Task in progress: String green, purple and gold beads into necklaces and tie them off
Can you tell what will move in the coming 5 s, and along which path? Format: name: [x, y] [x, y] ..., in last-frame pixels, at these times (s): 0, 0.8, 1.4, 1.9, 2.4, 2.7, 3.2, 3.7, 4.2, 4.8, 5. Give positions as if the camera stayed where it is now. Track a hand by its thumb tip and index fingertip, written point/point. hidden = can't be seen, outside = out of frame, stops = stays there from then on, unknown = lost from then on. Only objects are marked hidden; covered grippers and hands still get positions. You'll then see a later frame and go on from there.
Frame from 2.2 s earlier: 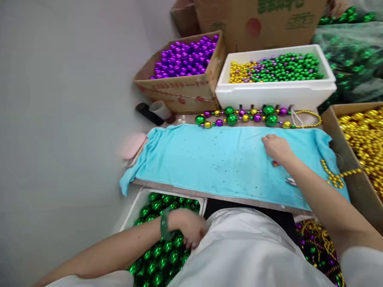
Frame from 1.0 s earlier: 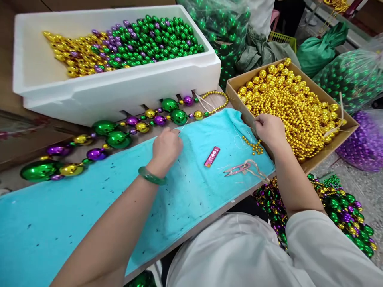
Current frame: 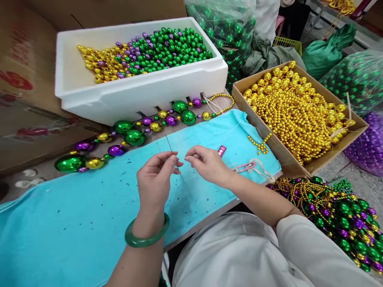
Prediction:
long metal needle: [172, 153] [190, 167] [190, 168] [192, 168] [185, 167] [153, 166] [189, 150] [191, 159] [191, 159] hidden hidden
white thread: [209, 150] [214, 144] [218, 142] [222, 140] [210, 145] [245, 119] [210, 141] [223, 137] [226, 135] stops
left hand: [179, 158]/[178, 154] [183, 174]/[187, 170] [185, 174]/[190, 171] [186, 175]/[192, 169] [178, 174]/[184, 169] [147, 172]/[152, 167] [186, 158]/[189, 157] [197, 185]/[206, 178] outside [261, 133]/[267, 132] [244, 100]/[249, 100]
right hand: [186, 159]/[187, 161] [184, 166]/[193, 169] [187, 166]/[194, 168] [187, 159]/[195, 161] [208, 131]/[209, 136] unknown

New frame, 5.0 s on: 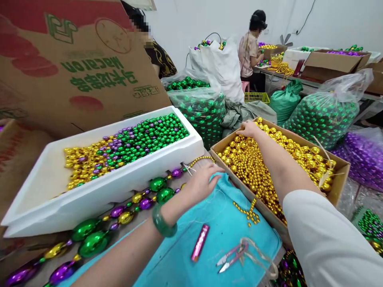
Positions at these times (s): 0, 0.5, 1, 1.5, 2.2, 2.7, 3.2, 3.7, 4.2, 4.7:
handful of large gold beads: hidden hidden [250, 136] [227, 143] [98, 285] [115, 276] [126, 275] stops
left hand: [220, 175]/[226, 172] [236, 153]/[233, 144] [245, 148]/[248, 142] [222, 134]/[230, 138] outside [88, 286]/[96, 270] outside unknown
right hand: [237, 132]/[242, 128] [236, 139]/[240, 136] [250, 137]/[248, 136] [244, 143]/[244, 139] [97, 267]/[83, 280] outside/[97, 275] [114, 266]/[132, 241] outside unknown

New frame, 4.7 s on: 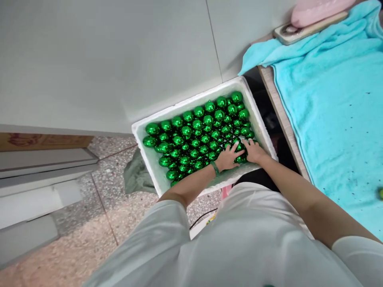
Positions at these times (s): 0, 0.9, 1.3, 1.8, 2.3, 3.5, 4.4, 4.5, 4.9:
handful of large green beads: [241, 151] [223, 148] [212, 104] outside outside outside stops
left hand: [239, 166]/[244, 151] [219, 138]/[232, 143] [216, 101]/[231, 89] outside outside unknown
right hand: [246, 157]/[243, 141] [243, 137]/[240, 127] [251, 137]/[255, 120] outside outside unknown

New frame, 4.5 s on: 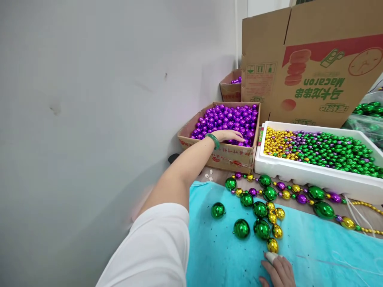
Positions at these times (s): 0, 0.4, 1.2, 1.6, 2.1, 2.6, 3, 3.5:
handful of large purple beads: hidden [238, 141] [243, 140] [229, 138] [244, 200] [240, 206] [242, 209] [242, 209]
left hand: [244, 142]/[244, 141] [245, 145]/[248, 143] [244, 143]/[247, 133] [229, 137]/[235, 129] [241, 209]/[243, 199] [239, 209]/[238, 187] [218, 212]/[213, 199] [229, 197]/[228, 186]

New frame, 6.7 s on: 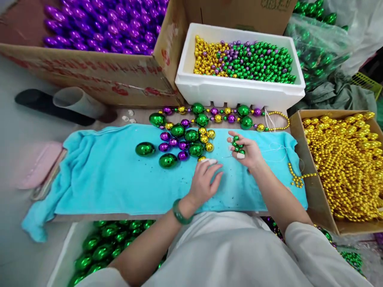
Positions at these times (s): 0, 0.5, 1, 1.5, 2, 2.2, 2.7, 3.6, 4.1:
handful of small green beads: [238, 146] [245, 139] [236, 138] [241, 141] [238, 142] stops
left hand: [220, 174]/[222, 166] [228, 179]/[230, 172] [219, 184]/[221, 178] [219, 184]/[221, 178] [217, 184]/[220, 178] [216, 183]/[219, 177] stops
right hand: [236, 142]/[231, 133] [244, 134]/[236, 128] [233, 140]/[234, 134] [243, 144]/[244, 138] [244, 131]/[242, 128] [266, 85]/[264, 84] [263, 79]/[262, 76] [246, 62]/[242, 67] unknown

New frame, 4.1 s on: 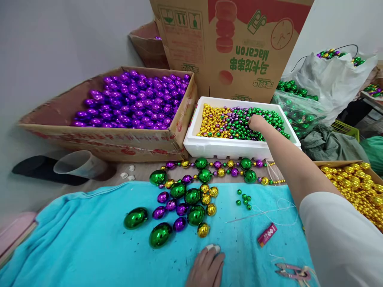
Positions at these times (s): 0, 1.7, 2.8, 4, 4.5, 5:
few small purple beads: hidden [251, 135] [228, 193] [236, 202] stops

